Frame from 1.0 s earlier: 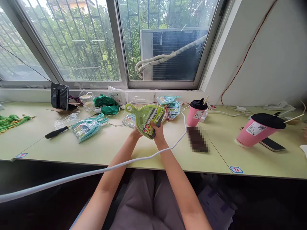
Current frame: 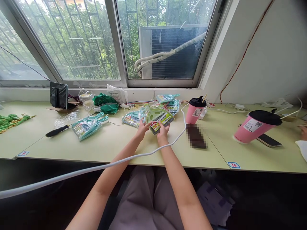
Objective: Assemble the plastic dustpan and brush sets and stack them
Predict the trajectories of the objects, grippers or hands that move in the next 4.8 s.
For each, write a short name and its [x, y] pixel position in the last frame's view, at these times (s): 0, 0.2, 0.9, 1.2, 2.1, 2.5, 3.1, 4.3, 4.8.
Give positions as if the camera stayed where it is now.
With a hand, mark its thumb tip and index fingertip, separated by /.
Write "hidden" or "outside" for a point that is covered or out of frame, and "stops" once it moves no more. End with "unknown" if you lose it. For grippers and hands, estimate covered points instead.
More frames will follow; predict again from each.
green dustpan and brush set: [158, 119] [160, 118] [163, 119] [162, 118] [156, 114] [148, 116] [150, 113] [156, 114] [156, 116]
left hand: [150, 120]/[144, 116] [156, 125]/[144, 116] [154, 126]/[156, 128] [156, 125]/[153, 120] [152, 119]/[146, 112] [125, 110]/[139, 106] unknown
right hand: [160, 121]/[166, 119] [161, 121]/[169, 120] [163, 122]/[169, 121] [162, 120]/[167, 120] [162, 119]/[159, 116] [153, 121]/[153, 118] [154, 119]/[154, 116] [159, 120]/[161, 118] [158, 122]/[161, 118]

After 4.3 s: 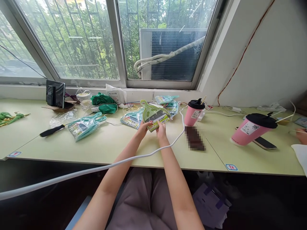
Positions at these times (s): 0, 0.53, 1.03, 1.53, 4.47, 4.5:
green dustpan and brush set: [155, 116] [155, 117] [164, 116] [141, 125] [152, 117] [153, 116]
left hand: [153, 123]/[150, 118] [154, 124]/[153, 119] [156, 122]/[162, 124] [126, 114]/[134, 109] [137, 118]/[138, 117] [135, 118]/[135, 117]
right hand: [157, 121]/[160, 119] [157, 123]/[160, 120] [163, 121]/[166, 119] [145, 130]/[146, 126] [163, 121]/[165, 116] [164, 120]/[166, 116]

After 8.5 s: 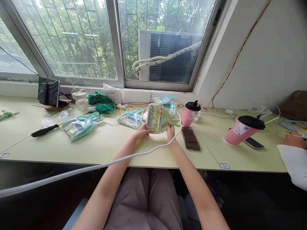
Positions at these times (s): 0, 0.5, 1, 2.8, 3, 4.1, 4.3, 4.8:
green dustpan and brush set: [157, 119] [159, 123] [156, 123] [70, 127] [67, 125] [76, 124] stops
teal dustpan: [131, 119] [131, 119] [131, 119] [131, 119] [131, 119] [131, 119] [131, 118] [152, 118]
teal hand brush: [130, 119] [130, 119] [130, 119] [130, 119] [130, 119] [130, 119] [131, 118] [151, 119]
yellow printed label card: [129, 122] [129, 122] [129, 122] [129, 122] [129, 122] [129, 122] [129, 122] [149, 126]
clear plastic bag: [131, 119] [131, 119] [131, 119] [131, 119] [131, 119] [131, 119] [131, 118] [152, 120]
left hand: [155, 130]/[153, 124] [151, 123]/[150, 118] [150, 126]/[149, 125] [90, 122]/[90, 119] [88, 123]/[91, 120] [119, 115]/[119, 113] [128, 119]/[124, 117] [143, 116]/[145, 116]
right hand: [166, 120]/[165, 123] [170, 120]/[166, 122] [163, 116]/[164, 112] [162, 127]/[159, 133] [161, 127]/[159, 133] [160, 128]/[159, 133] [160, 128]/[158, 133] [165, 126]/[163, 128]

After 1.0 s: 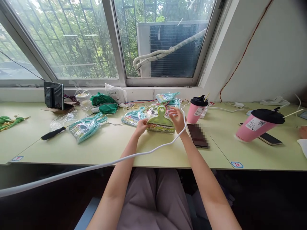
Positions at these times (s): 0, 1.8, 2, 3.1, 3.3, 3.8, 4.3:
green dustpan and brush set: [160, 122] [75, 129] [73, 128] [81, 127] stops
teal dustpan: [134, 118] [134, 118] [134, 118] [134, 118] [135, 117] [156, 117] [158, 123]
teal hand brush: [133, 118] [133, 118] [133, 118] [133, 118] [134, 118] [156, 118] [158, 123]
yellow printed label card: [131, 121] [131, 121] [131, 121] [131, 121] [133, 122] [154, 125] [153, 130]
clear plastic bag: [134, 118] [134, 118] [134, 118] [134, 118] [135, 118] [156, 119] [158, 124]
left hand: [154, 125]/[153, 124] [95, 123]/[94, 120] [93, 124]/[95, 121] [123, 115]/[122, 113] [131, 118]/[127, 117] [147, 115]/[148, 115] [152, 120]/[154, 122]
right hand: [168, 114]/[168, 110] [166, 126]/[164, 132] [166, 126]/[164, 132] [165, 127]/[163, 132] [165, 126]/[163, 132] [170, 124]/[168, 126] [158, 132]/[159, 130]

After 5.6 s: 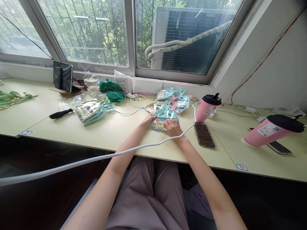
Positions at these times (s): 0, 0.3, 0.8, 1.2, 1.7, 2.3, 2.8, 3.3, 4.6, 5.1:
teal dustpan: [165, 116] [157, 111] [160, 113] [166, 109] [164, 107] [166, 108] [166, 109] [166, 109] [168, 112] [162, 112]
teal hand brush: [165, 117] [157, 112] [160, 113] [166, 109] [164, 107] [166, 108] [166, 110] [166, 109] [168, 113] [161, 114]
yellow printed label card: [159, 124] [158, 115] [160, 119] [166, 118] [166, 115] [166, 117] [166, 118] [166, 117] [172, 116] [171, 120]
clear plastic bag: [164, 118] [157, 113] [160, 115] [166, 111] [164, 109] [165, 110] [166, 110] [165, 110] hidden [122, 109]
left hand: [157, 115]/[157, 113] [149, 110]/[150, 110] [153, 110]/[152, 110] [157, 109]/[156, 107] [155, 108]/[155, 107] [155, 109]/[155, 107] [156, 109]/[156, 107] [156, 109]/[155, 107] [135, 105]/[123, 102] [153, 106]/[155, 110]
right hand: [163, 125]/[163, 126] [162, 128]/[161, 127] [161, 130]/[159, 130] [169, 119]/[168, 124] [169, 118]/[172, 115] [170, 119]/[170, 116] [171, 119]/[172, 117] [170, 119]/[171, 116] [175, 119]/[177, 118] [175, 119]/[175, 119]

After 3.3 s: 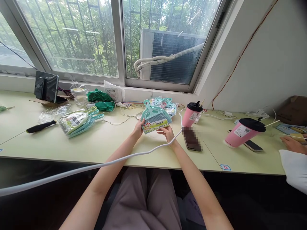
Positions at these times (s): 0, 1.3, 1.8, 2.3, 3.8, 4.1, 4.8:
teal dustpan: [154, 117] [157, 120] [151, 120] [144, 122] [144, 126] [139, 134] [139, 134]
teal hand brush: [154, 118] [157, 121] [151, 122] [144, 124] [165, 131] [167, 132] [163, 135]
yellow printed label card: [155, 125] [161, 123] [160, 128] [164, 155] hidden hidden hidden
clear plastic bag: [154, 118] hidden [112, 119] stops
left hand: [146, 117]/[145, 115] [126, 115]/[113, 112] [143, 115]/[145, 119] [136, 115]/[137, 121] [138, 119]/[140, 122] [135, 123]/[134, 126] [133, 121]/[134, 122]
right hand: [160, 126]/[160, 124] [164, 127]/[166, 126] [164, 126]/[164, 127] [154, 136]/[153, 130] [158, 122]/[155, 128] [167, 122]/[165, 129] unknown

